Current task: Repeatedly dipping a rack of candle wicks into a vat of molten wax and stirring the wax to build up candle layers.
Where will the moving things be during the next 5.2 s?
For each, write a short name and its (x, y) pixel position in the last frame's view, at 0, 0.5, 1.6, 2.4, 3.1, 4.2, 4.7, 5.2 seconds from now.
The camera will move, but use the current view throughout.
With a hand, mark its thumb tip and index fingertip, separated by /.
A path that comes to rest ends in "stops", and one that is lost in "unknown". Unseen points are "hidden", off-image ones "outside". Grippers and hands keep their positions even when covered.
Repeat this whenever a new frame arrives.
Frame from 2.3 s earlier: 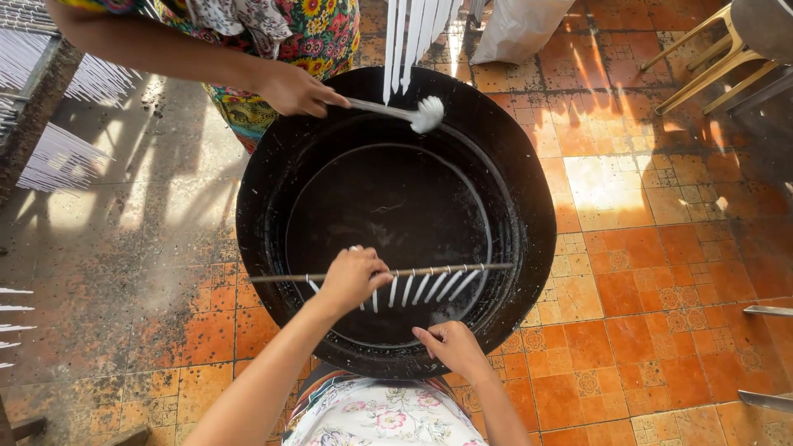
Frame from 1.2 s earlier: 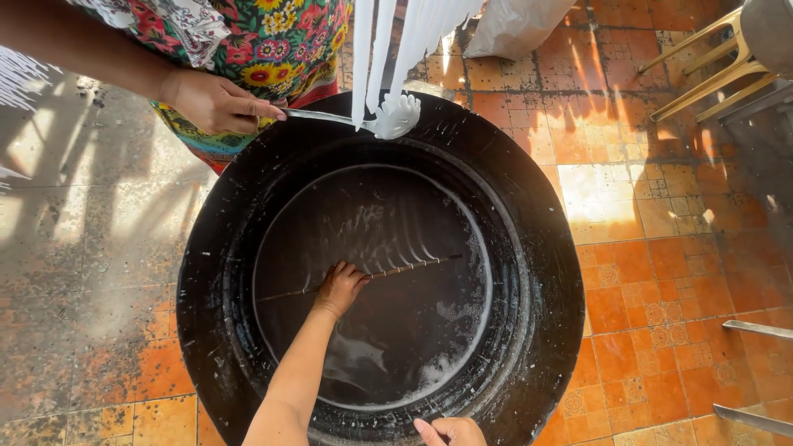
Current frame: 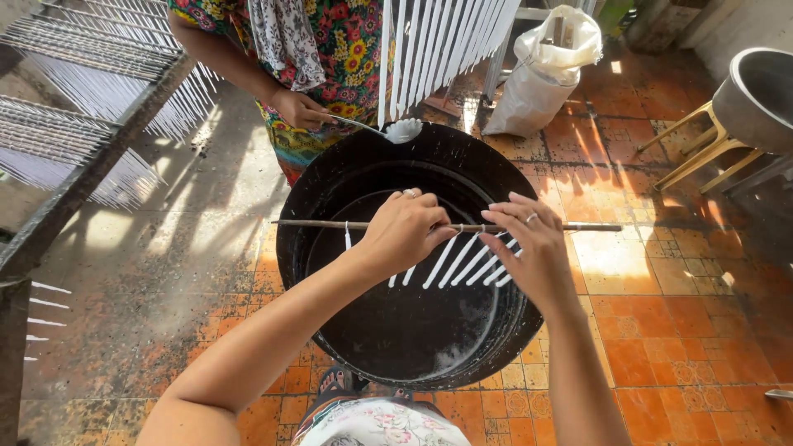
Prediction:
wooden rod with hanging white candle wicks: (444, 229) (468, 204) (459, 208) (446, 235) (410, 319) (394, 280) (387, 294) (398, 262)
left hand: (451, 233)/(442, 230) (481, 207)/(474, 201) (390, 208)/(391, 200) (455, 237)/(450, 225) (414, 323)/(411, 321) (397, 281)/(392, 285) (394, 296)/(391, 298) (407, 265)/(403, 265)
right hand: (481, 234)/(487, 217) (513, 211)/(505, 201) (507, 209)/(496, 202) (484, 241)/(474, 232) (443, 335)/(448, 330) (439, 334)/(441, 332) (439, 335)/(440, 334) (431, 348)/(432, 347)

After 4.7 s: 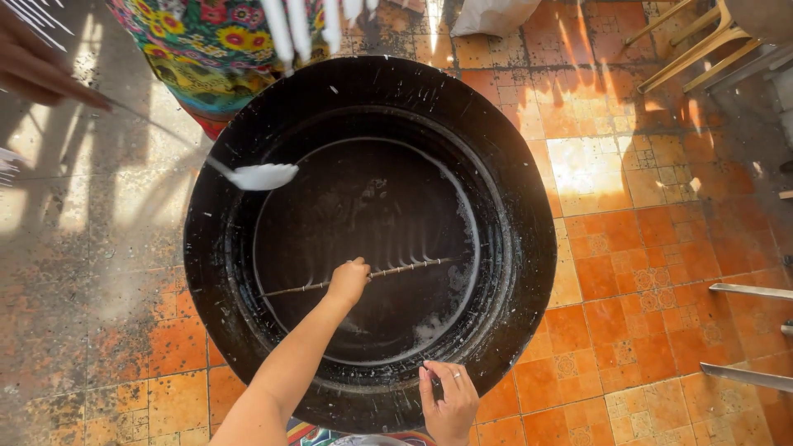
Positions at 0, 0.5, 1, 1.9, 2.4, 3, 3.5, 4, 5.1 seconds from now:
wooden rod with hanging white candle wicks: (357, 276) (364, 263) (374, 272) (397, 326) (392, 329) (387, 345) (374, 348) (376, 341) (362, 267)
left hand: (365, 277)/(362, 281) (376, 265)/(371, 265) (397, 273)/(388, 277) (424, 331)/(404, 336) (417, 337)/(392, 342) (399, 348)/(389, 348) (388, 351)/(382, 354) (387, 344)/(380, 348) (373, 267)/(370, 267)
right hand: (423, 367)/(425, 365) (415, 379)/(416, 374) (411, 392)/(416, 386) (412, 385)/(417, 380) (411, 383)/(415, 377) (413, 387)/(418, 381) stops

